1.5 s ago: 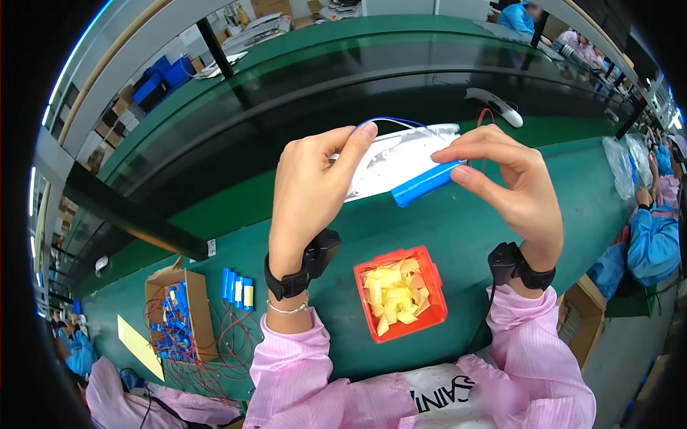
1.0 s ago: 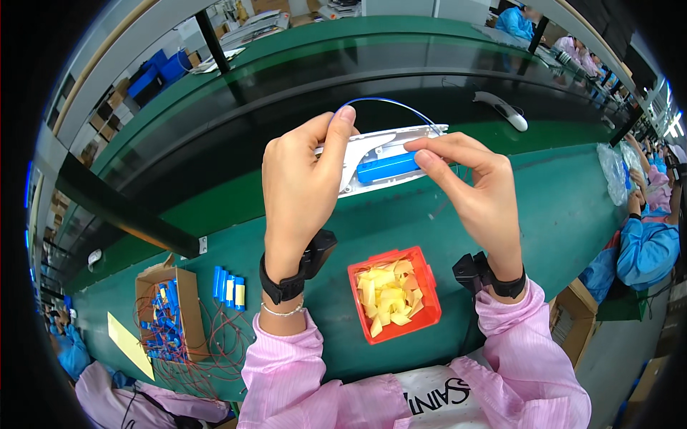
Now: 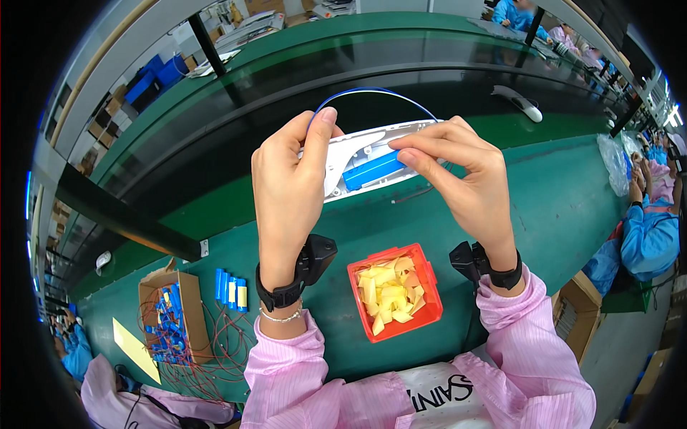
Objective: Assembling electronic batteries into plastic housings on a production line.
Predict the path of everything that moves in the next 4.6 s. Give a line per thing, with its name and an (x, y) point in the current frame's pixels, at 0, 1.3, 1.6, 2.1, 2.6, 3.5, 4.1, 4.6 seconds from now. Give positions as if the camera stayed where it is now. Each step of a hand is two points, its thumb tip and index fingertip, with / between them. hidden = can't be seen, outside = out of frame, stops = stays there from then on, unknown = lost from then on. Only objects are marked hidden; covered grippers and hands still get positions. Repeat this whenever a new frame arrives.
right hand: (405, 160)/(400, 143) (393, 160)/(388, 144) (392, 159)/(387, 146) (398, 152)/(392, 139) (397, 148)/(392, 136) (387, 175)/(387, 154) (383, 195)/(383, 169) (388, 197)/(383, 174)

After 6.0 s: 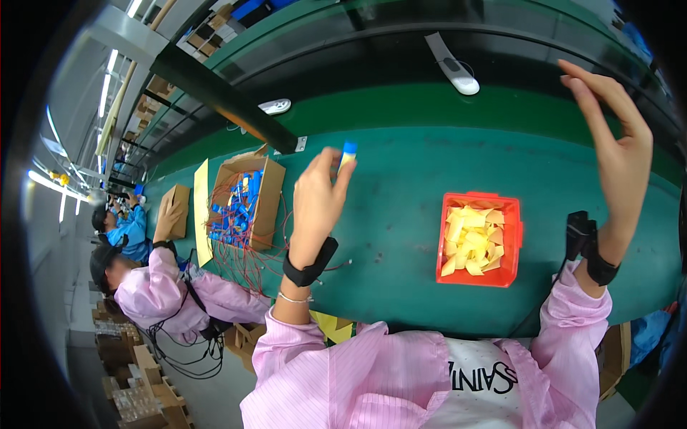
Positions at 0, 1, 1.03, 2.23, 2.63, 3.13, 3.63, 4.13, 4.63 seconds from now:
white plastic housing: (273, 107) (273, 107) (273, 107) (273, 107) (273, 107) (273, 107) (273, 107) (417, 80) (499, 32)
blue battery with wires: (347, 159) (549, 58) (549, 61) (544, 69) (544, 70) (543, 59) (637, 72) hidden (564, 46)
yellow tape backing paper: (347, 161) hidden hidden (535, 64) (534, 65) (540, 55) hidden hidden hidden
left hand: (354, 165)/(342, 163) (502, 85)/(496, 77) (504, 85)/(497, 77) (498, 87)/(494, 84) (501, 85)/(499, 80) (470, 64)/(477, 68) (487, 193)/(491, 192) (404, 82)/(402, 75) (453, 28)/(470, 39)
right hand: (581, 93)/(571, 72) (509, 100)/(503, 70) (509, 102)/(502, 70) (508, 105)/(501, 71) (509, 107)/(505, 66) (527, 93)/(504, 79) (645, 92)/(633, 73) unknown

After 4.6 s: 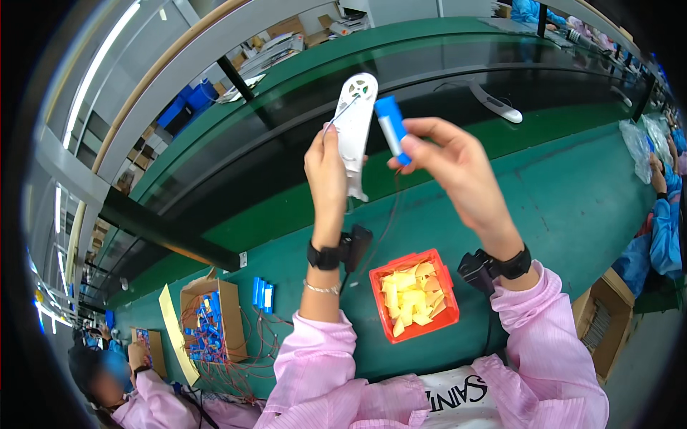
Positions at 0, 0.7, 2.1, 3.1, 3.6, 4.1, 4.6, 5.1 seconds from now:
white plastic housing: (352, 131) (348, 185) (326, 177) (384, 142) (271, 143) (269, 157) (261, 185) (280, 195)
blue battery with wires: (394, 131) (363, 176) (340, 193) (412, 152) (273, 130) (265, 147) (260, 177) hidden
left hand: (329, 126)/(348, 126) (276, 145)/(327, 114) (254, 167)/(295, 138) (342, 169)/(344, 123) (268, 151)/(283, 149) (280, 157)/(281, 151) (268, 178)/(276, 181) (268, 215)/(266, 216)
right hand: (413, 141)/(402, 127) (377, 191)/(371, 169) (367, 216)/(351, 188) (420, 166)/(412, 145) (422, 147)/(410, 122) (433, 136)/(422, 123) (423, 145)/(413, 132) (450, 125)/(442, 108)

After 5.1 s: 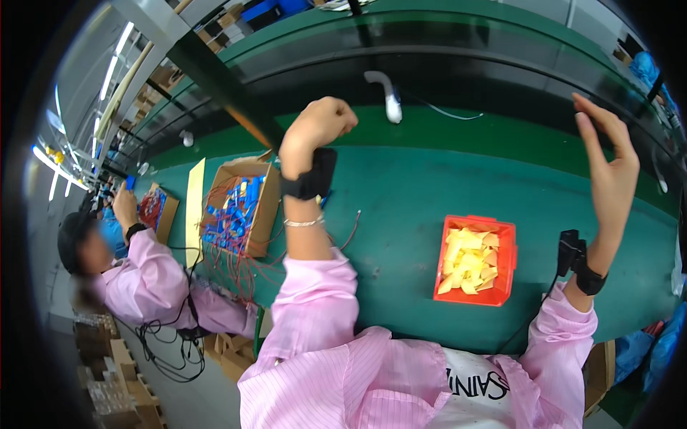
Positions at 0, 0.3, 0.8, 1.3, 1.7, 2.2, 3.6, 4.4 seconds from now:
blue battery with wires: (327, 198) (324, 199) (476, 65) (519, 129) (516, 126) (476, 162) (511, 144) (571, 121)
left hand: (354, 118)/(349, 118) (328, 206)/(313, 196) (445, 68)/(436, 46) (509, 153)/(504, 121) (335, 234)/(337, 233) (312, 207)/(331, 216) (290, 199)/(300, 207) (333, 219)/(329, 215)
right hand: (589, 121)/(587, 102) (590, 119)/(585, 102) (567, 118)/(561, 98) (532, 117)/(508, 106) (531, 112)/(506, 109) (484, 150)/(468, 155) (520, 128)/(496, 130) (587, 109)/(557, 98)

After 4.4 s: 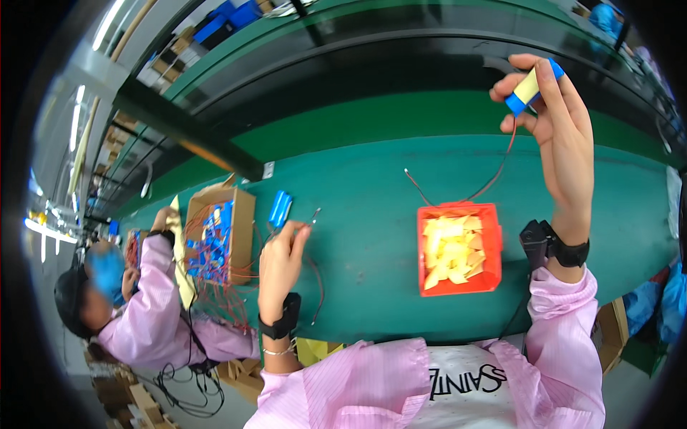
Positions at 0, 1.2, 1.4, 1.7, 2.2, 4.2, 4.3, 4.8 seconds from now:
white plastic housing: (155, 187) (155, 187) (155, 187) (155, 187) (155, 187) (304, 98) (327, 80) (436, 79)
blue battery with wires: (534, 86) (528, 74) (527, 73) (526, 72) (514, 72) (583, 57) (575, 56) (527, 59)
left hand: (307, 233)/(303, 229) (510, 66)/(508, 60) (510, 67)/(508, 60) (509, 68)/(508, 61) (494, 67)/(491, 62) (307, 95)/(303, 98) (316, 81)/(322, 86) (401, 59)/(399, 74)
right hand: (549, 68)/(514, 63) (530, 85)/(522, 60) (528, 86)/(523, 59) (528, 87)/(524, 57) (520, 86)/(518, 61) (592, 78)/(578, 60) (586, 77)/(570, 59) (541, 85)/(527, 64)

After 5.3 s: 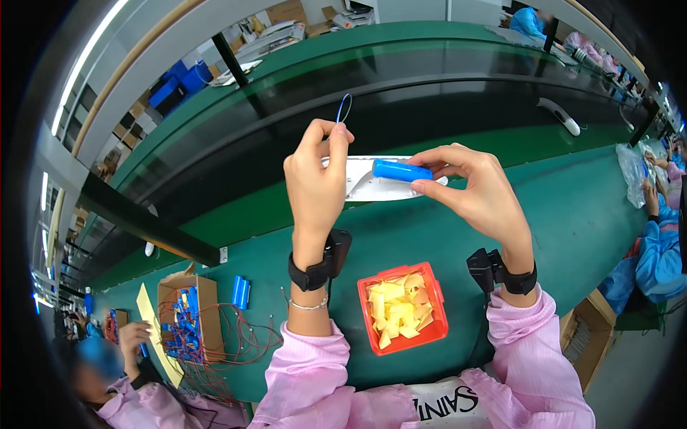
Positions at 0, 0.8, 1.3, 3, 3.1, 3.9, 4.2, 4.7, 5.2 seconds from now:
white plastic housing: (374, 180) (370, 180) (385, 174) (412, 168) (411, 169) (344, 150) (348, 168) stops
blue battery with wires: (403, 172) (388, 190) (383, 186) (348, 192) (348, 193) (331, 145) hidden hidden hidden
blue battery with wires: (245, 294) (245, 294) (245, 294) (245, 294) (245, 294) (245, 294) (245, 294) (251, 287) (389, 168)
left hand: (339, 125)/(343, 139) (340, 129)/(345, 146) (330, 134)/(337, 150) (310, 137)/(316, 154) (312, 137)/(318, 153) (314, 166)/(309, 145) (225, 240)/(223, 236) (255, 290)/(241, 285) (365, 172)/(367, 146)
right hand: (418, 186)/(414, 162) (411, 198)/(402, 174) (409, 209)/(404, 179) (372, 209)/(364, 186) (372, 208)/(364, 186) (409, 174)/(404, 155) (472, 147)/(460, 126) (468, 156)/(453, 134) (398, 179)/(369, 155)

